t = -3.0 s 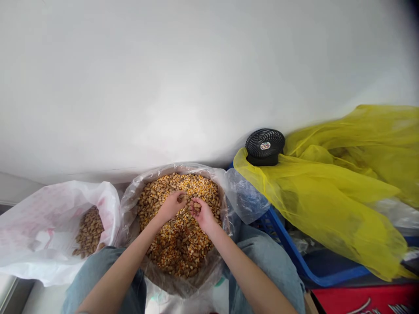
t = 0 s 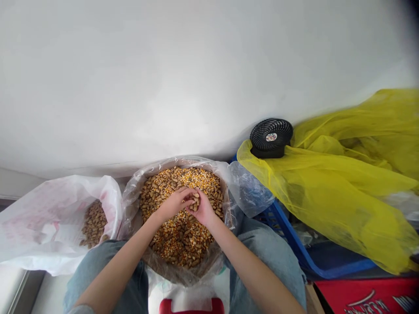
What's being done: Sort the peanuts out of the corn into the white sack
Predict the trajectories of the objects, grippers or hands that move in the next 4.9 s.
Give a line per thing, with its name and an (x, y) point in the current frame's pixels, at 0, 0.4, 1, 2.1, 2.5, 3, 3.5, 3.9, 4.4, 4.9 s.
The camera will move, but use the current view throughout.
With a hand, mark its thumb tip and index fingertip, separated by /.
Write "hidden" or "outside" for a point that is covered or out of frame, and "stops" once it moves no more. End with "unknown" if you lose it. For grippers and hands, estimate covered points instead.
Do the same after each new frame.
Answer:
handful of peanuts in shells: (195, 201) (195, 201) (197, 197) (199, 194) (203, 194) (200, 196) stops
left hand: (193, 202)/(198, 194) (187, 190)/(190, 182) (192, 225)/(197, 221) (190, 209)/(195, 204) (188, 191)/(188, 185) stops
right hand: (196, 189)/(192, 192) (195, 190)/(192, 193) (199, 187)/(196, 190) (202, 185)/(199, 186) (207, 186)/(204, 186) (204, 188)/(201, 188) (203, 188)/(200, 188) stops

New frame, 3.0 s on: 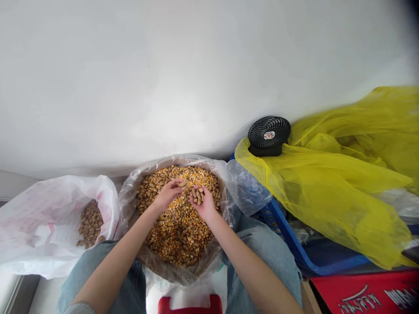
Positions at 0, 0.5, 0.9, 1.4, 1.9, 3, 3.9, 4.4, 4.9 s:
right hand: (201, 187)/(198, 187) (200, 187)/(197, 187) (199, 187)/(196, 188) (198, 187)/(196, 188) (198, 187)/(195, 188) (198, 186)/(195, 188) (193, 188)/(191, 188) stops

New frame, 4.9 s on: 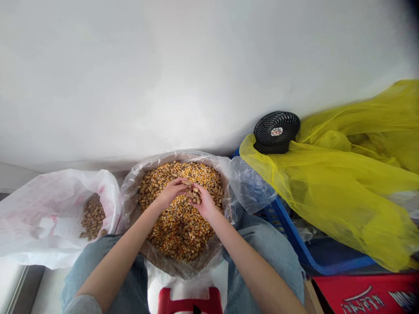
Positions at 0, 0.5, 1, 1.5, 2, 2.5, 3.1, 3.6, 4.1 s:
left hand: (189, 186)/(190, 183) (188, 187)/(191, 185) (188, 188)/(193, 184) (187, 188)/(194, 185) (188, 189)/(197, 185) (192, 194)/(201, 187) (181, 196)/(182, 191) (175, 213)/(175, 210) (181, 208)/(182, 207)

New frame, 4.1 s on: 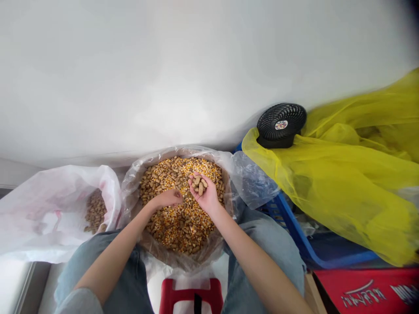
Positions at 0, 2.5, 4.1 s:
left hand: (182, 203)/(183, 202) (165, 226)/(171, 215) (190, 232)/(190, 224)
right hand: (201, 177)/(197, 174) (186, 261)/(181, 255) (185, 259)/(181, 256)

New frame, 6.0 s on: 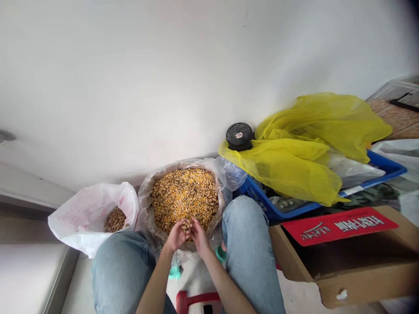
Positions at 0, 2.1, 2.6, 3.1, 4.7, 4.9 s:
left hand: (184, 221)/(187, 221) (132, 202)/(133, 198) (180, 222)/(182, 226) (181, 222)/(183, 226) unknown
right hand: (196, 222)/(192, 218) (201, 228)/(199, 224) (198, 217)/(195, 221) (196, 217)/(192, 222) (191, 222)/(189, 224) (192, 222)/(189, 225)

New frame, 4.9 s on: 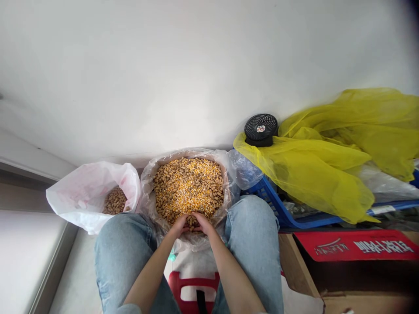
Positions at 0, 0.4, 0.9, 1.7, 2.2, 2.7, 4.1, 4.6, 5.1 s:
handful of peanuts in shells: (191, 222) (193, 219) (195, 216) (196, 215) (197, 213) (200, 213) (145, 197) (112, 199) hidden
right hand: (193, 213)/(190, 215) (195, 212)/(192, 213) (198, 210)/(195, 211) (199, 209)/(196, 208) (200, 208)/(198, 207) (200, 208)/(198, 207) (146, 191)/(139, 188) (123, 184)/(113, 191) (208, 211)/(205, 209)

